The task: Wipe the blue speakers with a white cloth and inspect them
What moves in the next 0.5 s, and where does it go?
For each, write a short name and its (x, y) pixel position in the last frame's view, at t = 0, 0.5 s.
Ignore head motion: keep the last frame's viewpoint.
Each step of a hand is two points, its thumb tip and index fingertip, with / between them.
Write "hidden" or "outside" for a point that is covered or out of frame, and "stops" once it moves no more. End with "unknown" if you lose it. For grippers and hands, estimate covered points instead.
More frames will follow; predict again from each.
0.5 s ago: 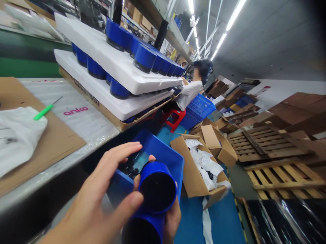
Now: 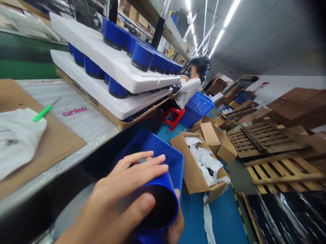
blue speaker with two round black faces: (153, 213) (141, 210)
left hand: (153, 195)/(169, 168) (152, 193)/(151, 160)

